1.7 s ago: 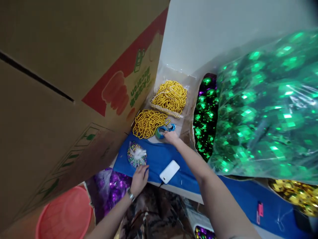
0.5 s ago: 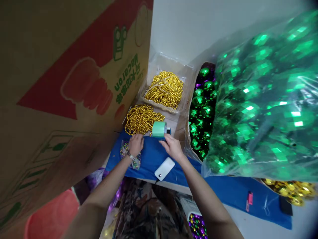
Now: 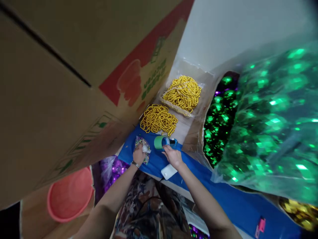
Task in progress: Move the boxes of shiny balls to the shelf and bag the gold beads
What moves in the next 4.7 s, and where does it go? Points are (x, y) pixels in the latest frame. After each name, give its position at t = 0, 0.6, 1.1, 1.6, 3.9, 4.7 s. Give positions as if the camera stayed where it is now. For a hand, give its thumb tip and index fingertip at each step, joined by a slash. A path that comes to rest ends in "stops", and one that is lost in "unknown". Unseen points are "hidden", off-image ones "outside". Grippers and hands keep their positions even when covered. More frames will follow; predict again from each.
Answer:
blue tape dispenser with green tape: (163, 143) (147, 145) (148, 144) (145, 145) (148, 145) (156, 154)
small clear bag of multicolored beads: (143, 149) (125, 203) (78, 206) (76, 163) hidden hidden
left hand: (143, 152)/(143, 146) (125, 212)/(127, 198) (85, 212)/(87, 203) (82, 170)/(85, 164) (129, 152)/(131, 150) (125, 150)/(125, 149)
right hand: (162, 152)/(162, 147) (151, 152)/(144, 148) (151, 156)/(148, 149) (145, 161)/(142, 156) (149, 148)/(153, 144) (157, 156)/(161, 151)

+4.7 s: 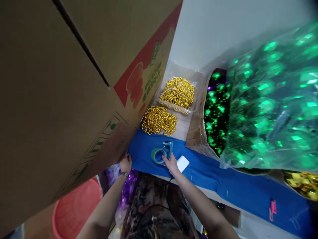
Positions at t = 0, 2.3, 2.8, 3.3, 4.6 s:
blue tape dispenser with green tape: (161, 154) (159, 146) stops
left hand: (130, 155)/(129, 154) (199, 213)/(195, 200) (212, 208)/(205, 200) (183, 171)/(172, 160) (182, 183)/(183, 178)
right hand: (163, 155)/(166, 151) (193, 188)/(191, 190) unknown

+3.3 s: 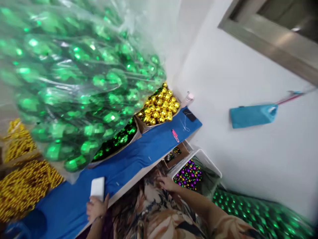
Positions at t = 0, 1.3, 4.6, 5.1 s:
clear plastic tray: (17, 136) (17, 136) (10, 139) outside
tied bunch of gold bead strands: (18, 141) (18, 141) (19, 141) outside
left hand: (106, 194)/(90, 198) (118, 201)/(120, 191) outside outside

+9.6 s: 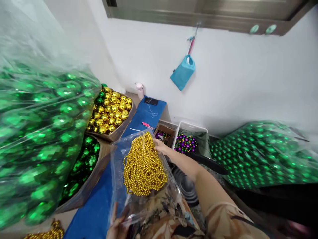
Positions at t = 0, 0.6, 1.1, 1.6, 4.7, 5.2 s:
clear plastic tray: (144, 176) (162, 166) (172, 147) (171, 143) (169, 130) (166, 124)
tied bunch of gold bead strands: (144, 166) (162, 159) (173, 143) (173, 141) (170, 130) (168, 125)
left hand: (125, 214)/(117, 202) (138, 176)/(135, 162) (157, 144)/(151, 138) (157, 141)/(151, 138) unknown
right hand: (152, 150)/(152, 140) (182, 150)/(184, 138) (188, 140)/(192, 132) (187, 141)/(189, 135) (180, 131)/(179, 129) (176, 133)/(177, 130)

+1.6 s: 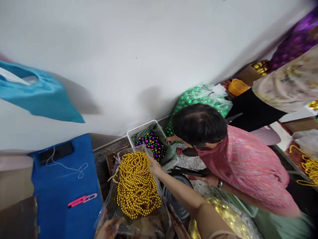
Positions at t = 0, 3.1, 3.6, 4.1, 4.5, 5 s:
clear plastic tray: (135, 194) (125, 158) (116, 155) stops
tied bunch of gold bead strands: (136, 185) (126, 155) (119, 151) stops
right hand: (150, 169)/(147, 155) (137, 145)/(135, 143) (135, 152)/(134, 146) (138, 151)/(138, 145) (138, 151)/(141, 143) (141, 159)/(142, 155)

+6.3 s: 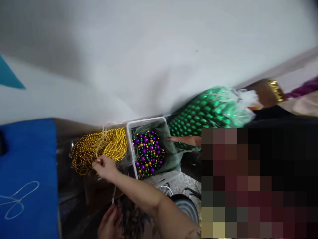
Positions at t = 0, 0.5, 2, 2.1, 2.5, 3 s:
left hand: (117, 205)/(116, 202) outside unknown

